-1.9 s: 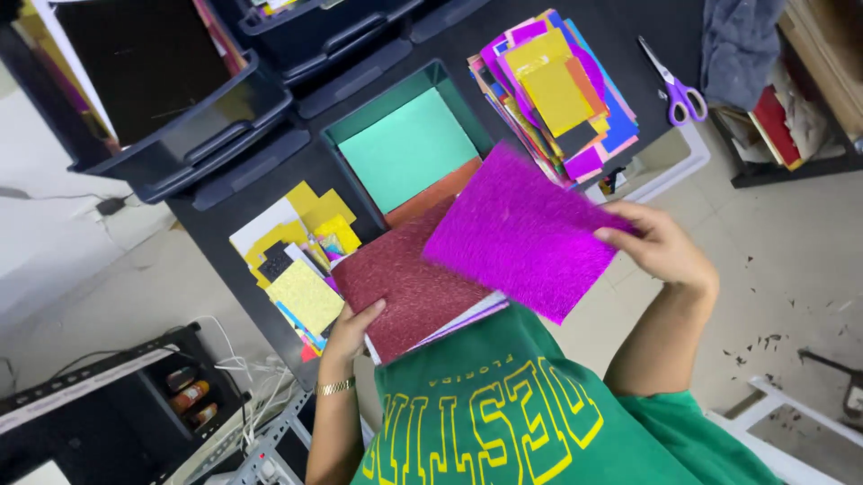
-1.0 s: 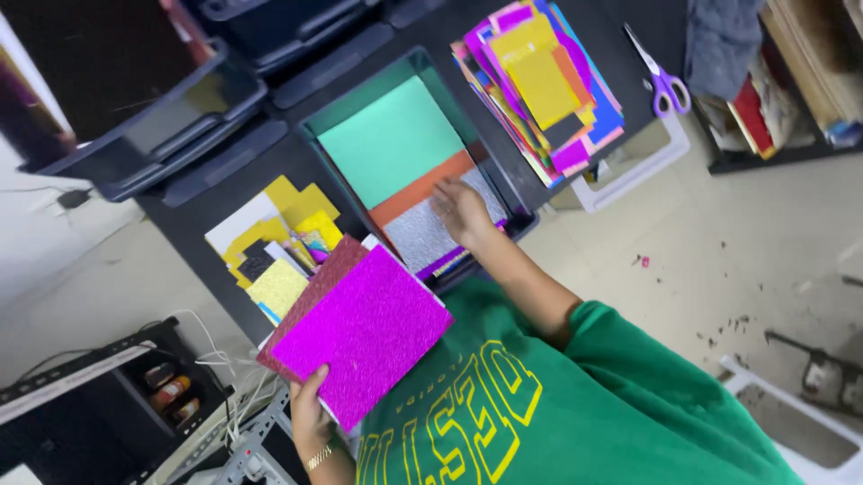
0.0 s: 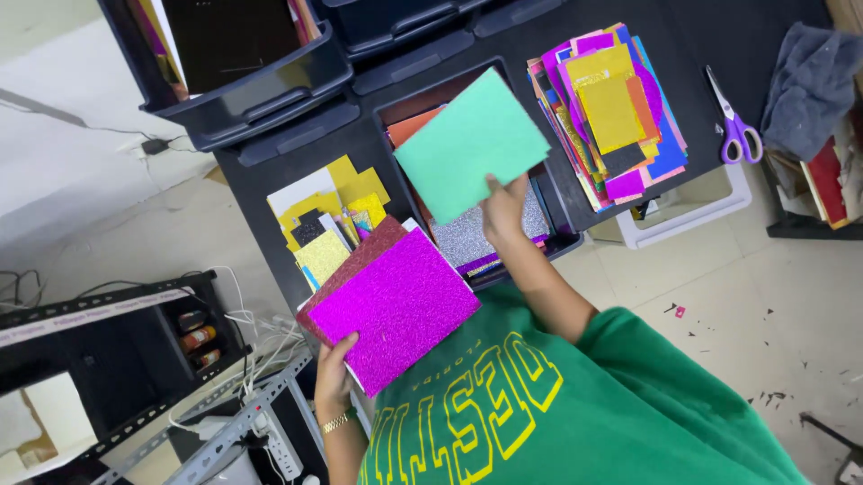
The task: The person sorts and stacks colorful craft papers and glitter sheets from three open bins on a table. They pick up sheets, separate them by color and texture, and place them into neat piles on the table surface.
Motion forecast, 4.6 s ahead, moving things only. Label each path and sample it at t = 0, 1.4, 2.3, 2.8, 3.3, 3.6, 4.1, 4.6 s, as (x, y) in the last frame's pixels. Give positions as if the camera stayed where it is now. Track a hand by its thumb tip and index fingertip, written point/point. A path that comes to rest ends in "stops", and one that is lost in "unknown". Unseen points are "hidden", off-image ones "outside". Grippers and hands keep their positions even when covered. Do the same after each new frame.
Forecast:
stack of glitter sheets: (387, 302) (425, 288) (398, 301) (370, 262) (548, 308) (669, 349) (808, 404) (810, 396)
mint green sheet: (472, 145) (428, 293) (401, 302) (375, 264) (551, 315) (684, 356) (833, 412) (833, 404)
large orange sheet: (411, 128) (411, 128) (446, 114) (469, 133) (467, 179) stops
left hand: (356, 337)/(345, 317) (392, 302)/(379, 279) (365, 320)/(353, 304) (335, 296)/(317, 280) (470, 292)/(476, 275) (618, 255)/(659, 254) (782, 291)/(812, 318) (850, 320)/outside
right hand: (488, 176)/(515, 152) (427, 230)/(424, 174) (499, 130)/(496, 123) (497, 186)/(499, 173) (666, 272)/(652, 243) (783, 326)/(756, 327) outside (856, 403)/(824, 377)

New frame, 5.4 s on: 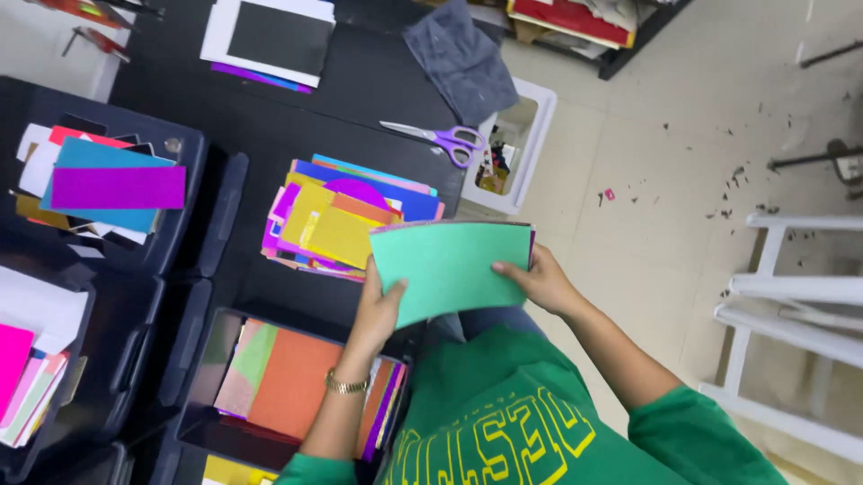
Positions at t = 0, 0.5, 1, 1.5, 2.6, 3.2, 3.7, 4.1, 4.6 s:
stack of glitter sheets: (452, 269) (350, 77) (358, 76) (359, 82) (368, 91) (371, 110) stops
mint green sheet: (452, 271) (351, 81) (359, 79) (360, 85) (368, 91) (371, 112) stops
large orange sheet: (299, 384) (299, 384) (299, 384) (299, 384) (299, 384) (299, 384) (299, 384) (299, 384) (232, 447)
left hand: (409, 274)/(374, 242) (316, 101)/(298, 83) (326, 109)/(307, 86) (326, 100)/(308, 80) (348, 121)/(317, 103) (282, 235)/(275, 213) outside outside outside
right hand: (494, 263)/(495, 243) (382, 69)/(384, 45) (393, 84)/(401, 53) (394, 78)/(398, 48) (397, 75)/(384, 57) (418, 123)/(406, 86) (302, 383)/(258, 372) (302, 384)/(267, 368) outside

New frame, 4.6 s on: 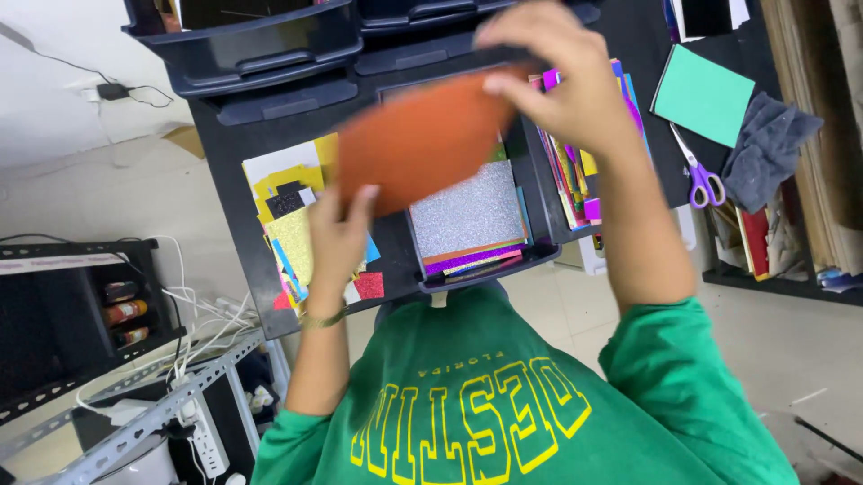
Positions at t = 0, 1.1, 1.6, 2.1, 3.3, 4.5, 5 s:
large orange sheet: (425, 139) (147, 234) (135, 231) (259, 136) (185, 208) (307, 172) (418, 190)
silver glitter sheet: (467, 213) (467, 213) (535, 176) (768, 86) (714, 85) stops
large olive green sheet: hidden (454, 171) (454, 171) (454, 171) (454, 171) (399, 168) (418, 192)
left hand: (361, 191)/(352, 172) (186, 306)/(126, 326) (181, 296)/(121, 318) (300, 195)/(255, 202) (250, 269)/(203, 325) (367, 224)/(326, 192) (374, 234)/(370, 220)
right hand: (491, 79)/(489, 62) (463, 224)/(461, 176) (579, 193)/(580, 196) (746, 119)/(755, 138) (505, 128)/(491, 89) (472, 145)/(470, 99) (456, 185)/(458, 158)

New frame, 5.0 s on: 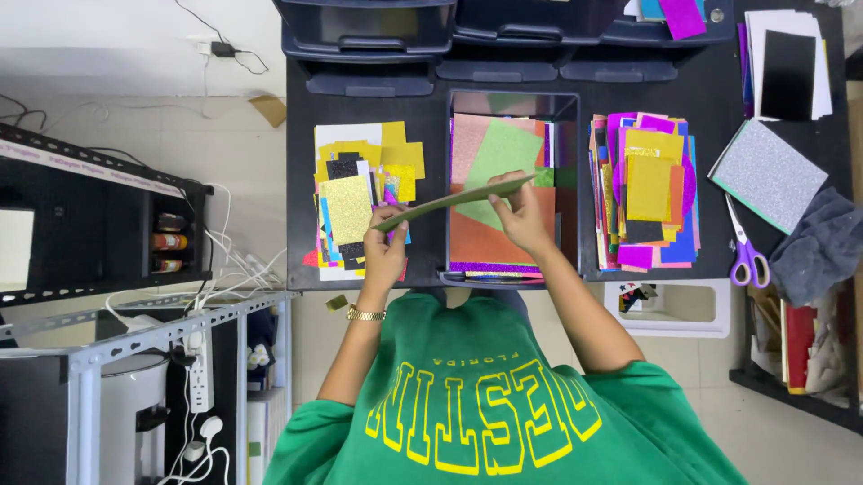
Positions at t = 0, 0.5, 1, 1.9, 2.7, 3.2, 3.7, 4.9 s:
large orange sheet: (456, 201) (294, 137) (256, 164) (454, 121) (326, 117) (398, 73) (524, 77) (610, 235)
large olive green sheet: (456, 202) (342, 165) (315, 190) (450, 146) (348, 129) (410, 103) (517, 98) hidden
light green glitter sheet: (502, 162) (498, 174) (525, 170) (456, 186) (383, 168) (440, 157) (476, 183) hidden
smaller orange sheet: (488, 237) (488, 237) (488, 237) (488, 237) (488, 237) (723, 106) (618, 160) (642, 236)
left hand: (405, 223)/(405, 210) (340, 244)/(290, 239) (313, 271)/(263, 264) (408, 212)/(396, 183) (368, 218)/(315, 200) (409, 200)/(367, 173) (507, 206)/(481, 179) (545, 212)/(544, 194)
right hand: (492, 202)/(500, 177) (511, 180)/(527, 133) (559, 148)/(552, 136) (511, 186)/(519, 173) (512, 225)/(516, 183) (674, 159)/(693, 152) (571, 210)/(584, 202) (630, 242)/(648, 243)

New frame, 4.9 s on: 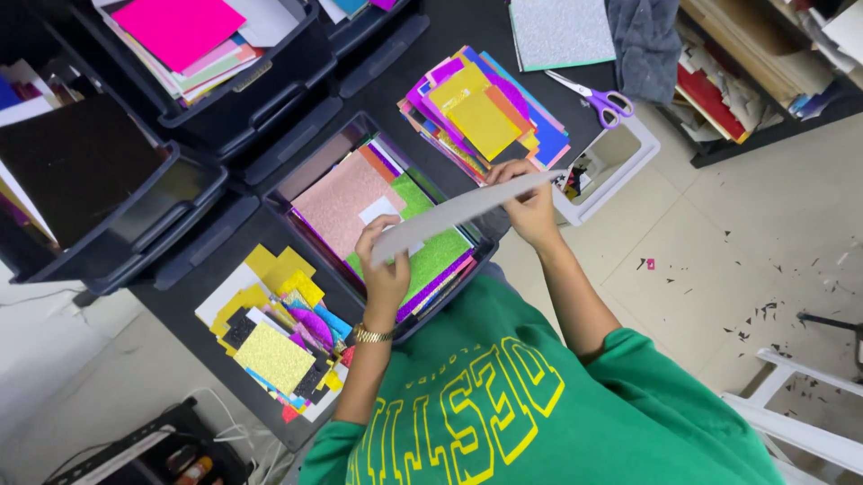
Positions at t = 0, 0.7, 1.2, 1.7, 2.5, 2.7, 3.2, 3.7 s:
large orange sheet: (465, 209) (454, 206) (458, 201) (415, 202) outside outside outside (198, 329)
large olive green sheet: hidden hidden hidden (411, 212) hidden hidden hidden (212, 334)
smaller orange sheet: (465, 216) (454, 208) (458, 205) (416, 242) hidden hidden hidden (274, 356)
small white paper piece: (379, 213) (379, 213) (379, 213) (379, 213) (356, 246) (264, 308) (264, 375) hidden
left hand: (402, 238)/(385, 230) (408, 230)/(401, 229) (400, 234)/(396, 234) (359, 267)/(341, 258) outside outside outside (273, 412)/(223, 413)
right hand: (488, 196)/(500, 186) (499, 184)/(516, 164) (522, 186)/(527, 194) (489, 203)/(497, 195) (345, 220)/(334, 218) (256, 269)/(239, 270) (316, 216)/(314, 174) (371, 194)/(362, 148)

